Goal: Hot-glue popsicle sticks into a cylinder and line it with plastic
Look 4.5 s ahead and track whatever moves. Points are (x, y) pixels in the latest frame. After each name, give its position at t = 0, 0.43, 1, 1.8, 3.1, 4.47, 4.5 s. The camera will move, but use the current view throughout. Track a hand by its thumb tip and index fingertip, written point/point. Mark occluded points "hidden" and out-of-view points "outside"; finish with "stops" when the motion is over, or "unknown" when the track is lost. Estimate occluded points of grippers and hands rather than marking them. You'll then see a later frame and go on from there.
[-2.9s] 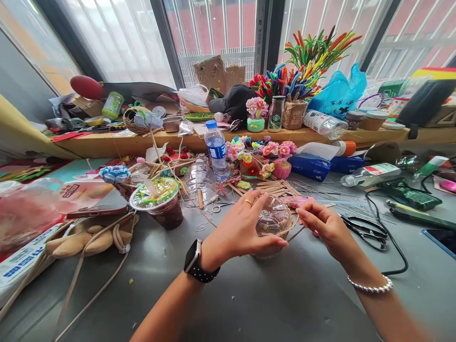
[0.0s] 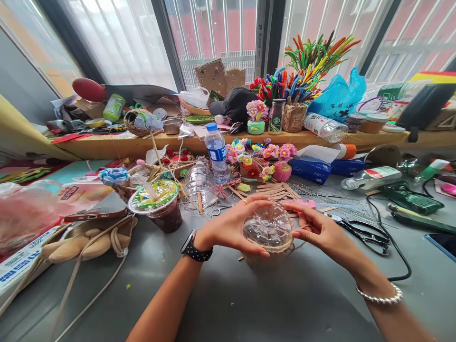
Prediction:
popsicle-stick cylinder with clear plastic liner: (267, 233) (266, 230) (266, 230) (270, 230) (266, 223) (230, 198) (230, 198)
length of jute twine: (293, 241) (293, 239) (292, 242) (295, 238) (292, 233) (273, 207) (274, 208)
left hand: (266, 262)/(276, 206) (270, 239)/(259, 193) (276, 251)/(257, 188) (286, 251)/(263, 193) (279, 244)/(260, 189) (239, 230)/(235, 174) (239, 230)/(234, 173)
right hand: (289, 230)/(284, 207) (288, 230)/(283, 208) (284, 234)/(282, 207) (294, 222)/(288, 207) (294, 223)/(289, 207) (302, 209)/(298, 192) (301, 209)/(298, 192)

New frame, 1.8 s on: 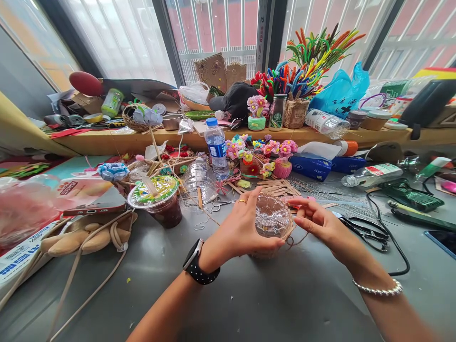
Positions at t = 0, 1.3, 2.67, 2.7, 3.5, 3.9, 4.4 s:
popsicle-stick cylinder with clear plastic liner: (270, 225) (266, 218) (230, 193) (230, 193) (267, 237) (266, 234) (263, 234)
length of jute twine: (294, 234) (291, 228) (273, 203) (274, 203) (303, 221) (305, 229) (300, 232)
left hand: (285, 246)/(263, 189) (278, 238)/(260, 185) (239, 225)/(235, 168) (239, 225)/(235, 167) (266, 278)/(275, 211) (267, 266)/(273, 208) (261, 264)/(265, 199)
right hand: (294, 217)/(288, 203) (294, 218)/(289, 203) (302, 204)/(298, 188) (301, 205)/(298, 188) (309, 203)/(320, 176) (306, 206)/(320, 174) (305, 209)/(301, 203)

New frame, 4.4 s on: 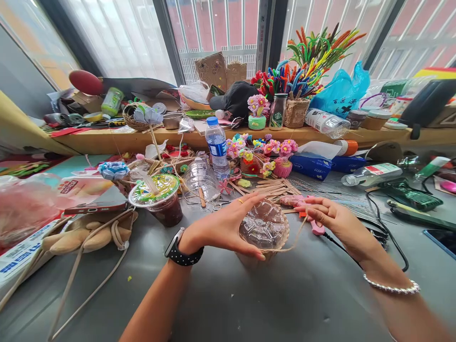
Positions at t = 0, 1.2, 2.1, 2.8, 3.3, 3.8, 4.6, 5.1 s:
popsicle-stick cylinder with clear plastic liner: (264, 233) (266, 234) (268, 233) (270, 233) (270, 236) (270, 242) (273, 239) (265, 236)
length of jute twine: (300, 231) (288, 233) (290, 225) (291, 221) (289, 221) (290, 228) (290, 229) (286, 226)
left hand: (262, 262)/(266, 198) (282, 253)/(274, 203) (276, 259)/(277, 205) (286, 256)/(280, 206) (281, 260)/(281, 206) (275, 275)/(291, 214) (291, 271)/(271, 212) (276, 259)/(255, 201)
right hand: (305, 208)/(301, 202) (287, 227)/(297, 238) (293, 217)/(291, 217) (289, 222)/(296, 227) (288, 221)/(285, 214) (287, 220)/(283, 214) (286, 220)/(282, 215) (285, 223)/(286, 223)

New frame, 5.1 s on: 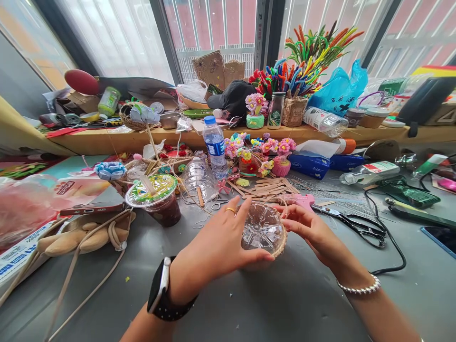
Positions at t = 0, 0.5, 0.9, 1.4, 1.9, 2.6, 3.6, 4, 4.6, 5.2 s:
left hand: (274, 258)/(253, 200) (263, 255)/(259, 195) (282, 252)/(270, 201) (281, 260)/(277, 207) (281, 266)/(287, 220) (278, 260)/(253, 204) (286, 260)/(270, 206) (276, 261)/(269, 204) (270, 252)/(269, 197) (279, 250)/(274, 203)
right hand: (283, 222)/(284, 222) (287, 222)/(291, 225) (289, 227)/(292, 228) (291, 219)/(291, 224) (292, 221)/(296, 225) (292, 225)/(296, 228) (288, 228)/(290, 229) (285, 221)/(288, 228) (282, 227)/(284, 230) (281, 221)/(284, 227)

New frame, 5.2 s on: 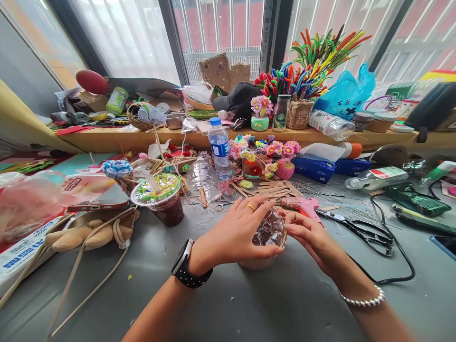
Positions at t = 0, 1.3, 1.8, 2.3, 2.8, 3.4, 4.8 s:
popsicle-stick cylinder with clear plastic liner: (265, 236) (266, 238) (258, 232) (264, 232) (258, 236) (261, 239) (254, 235)
length of jute twine: (284, 229) (285, 232) (279, 230) (280, 228) (278, 233) (280, 235) (244, 201)
left hand: (283, 254)/(279, 205) (277, 253)/(250, 204) (263, 244)/(256, 198) (278, 242)/(263, 198) (267, 256)/(268, 206) (268, 258)/(277, 213) (249, 198)/(252, 197)
right hand: (285, 224)/(289, 230) (283, 220)/(274, 210) (282, 222)/(276, 211) (281, 219)/(277, 211) (279, 223)/(277, 229) (281, 224)/(280, 218) (280, 222)/(271, 209)

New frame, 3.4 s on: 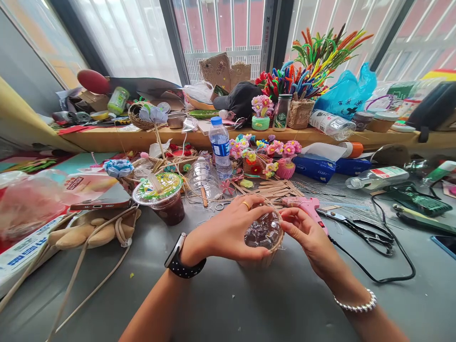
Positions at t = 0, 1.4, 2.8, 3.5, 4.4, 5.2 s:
popsicle-stick cylinder with clear plastic liner: (261, 237) (255, 233) (255, 235) (255, 237) (246, 239) (245, 238)
length of jute twine: (281, 234) (245, 201) (235, 209) (233, 209) (231, 213) (230, 209)
left hand: (268, 257)/(277, 212) (250, 198)/(253, 196) (231, 207)/(239, 206) (226, 206)/(232, 210) (225, 207)/(231, 210) (217, 209)/(224, 212)
right hand: (281, 224)/(281, 217) (281, 221)/(271, 208) (271, 246)/(273, 210) (270, 245)/(274, 206) (235, 247)/(229, 206) (235, 246)/(239, 191)

